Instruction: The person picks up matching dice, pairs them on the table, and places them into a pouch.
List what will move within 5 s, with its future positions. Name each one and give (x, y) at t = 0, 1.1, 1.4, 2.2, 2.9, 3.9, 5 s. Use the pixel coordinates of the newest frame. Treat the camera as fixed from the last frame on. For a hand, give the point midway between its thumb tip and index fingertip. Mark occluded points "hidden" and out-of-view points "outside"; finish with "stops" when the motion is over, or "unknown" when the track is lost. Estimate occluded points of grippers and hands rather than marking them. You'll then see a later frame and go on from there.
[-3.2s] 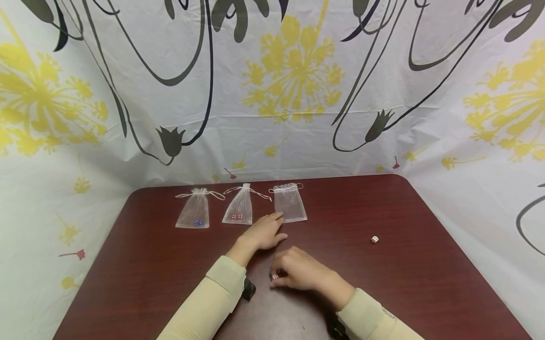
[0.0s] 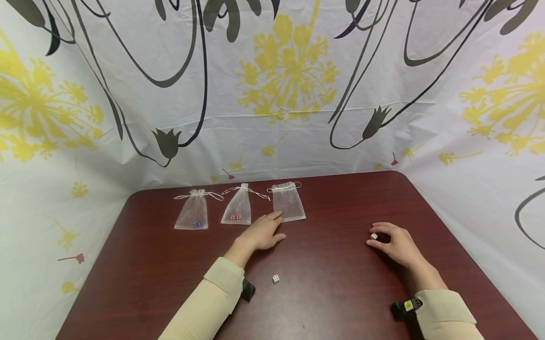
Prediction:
white die: (374, 236) (365, 232) (356, 232) (326, 241) (300, 262) (288, 274) (289, 274)
right hand: (373, 237) (368, 233) (358, 233) (329, 242) (302, 265) (290, 276) (293, 261)

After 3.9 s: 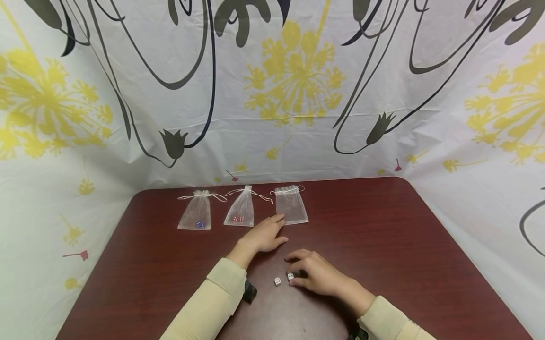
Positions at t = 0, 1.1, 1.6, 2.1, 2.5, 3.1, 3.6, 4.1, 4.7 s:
right hand: (293, 279) (296, 264) (299, 240) (300, 239) (302, 239) (306, 223) (311, 205) (306, 191) (304, 192)

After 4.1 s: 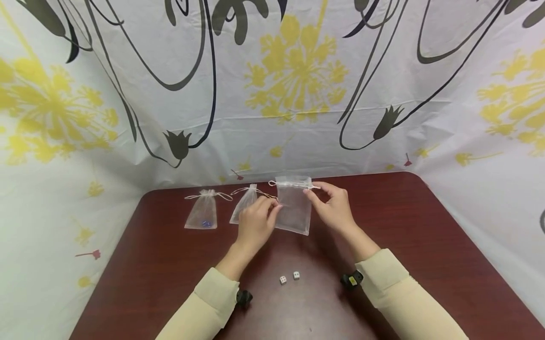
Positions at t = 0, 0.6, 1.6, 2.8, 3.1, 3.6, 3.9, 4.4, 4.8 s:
sheer white drawstring pouch: (293, 205) (291, 202) (287, 208) (282, 217) (277, 213) (271, 208) stops
left hand: (284, 206) (274, 199) (276, 192) (276, 205) (270, 202) (263, 201) stops
right hand: (310, 190) (307, 190) (301, 195) (295, 203) (294, 201) (291, 213) (292, 225) (288, 244) (284, 257)

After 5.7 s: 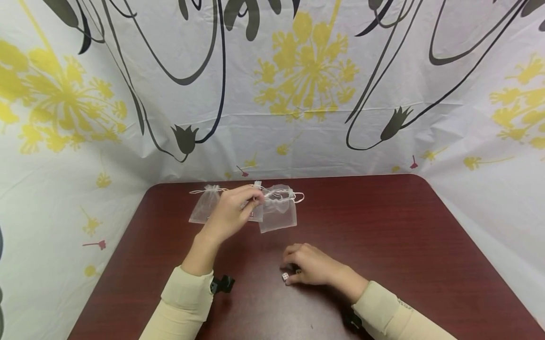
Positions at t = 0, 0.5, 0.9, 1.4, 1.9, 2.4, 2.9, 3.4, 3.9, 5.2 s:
white die: (285, 277) (284, 269) (284, 251) (286, 225) (285, 199) (282, 229) stops
white die: (299, 272) (299, 272) (299, 272) (299, 272) (299, 272) (299, 272) (299, 272) (299, 272) (299, 273) (306, 222)
sheer white drawstring pouch: (278, 210) (277, 210) (278, 211) (276, 212) (282, 220) (276, 216) stops
right hand: (288, 277) (288, 273) (288, 254) (291, 227) (289, 201) (292, 203) (300, 230) (300, 263) (302, 274) (308, 224)

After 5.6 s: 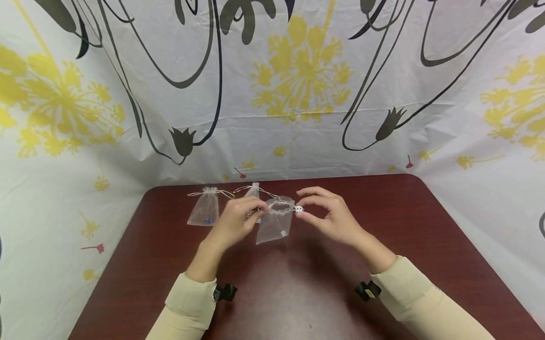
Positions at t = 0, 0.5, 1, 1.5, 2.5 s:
white die: (299, 210) (286, 205) (278, 233) (279, 231) (282, 231)
left hand: (272, 211) (278, 214) (275, 211) (272, 202) (251, 195)
right hand: (301, 212) (289, 207) (293, 207) (301, 206) (325, 198)

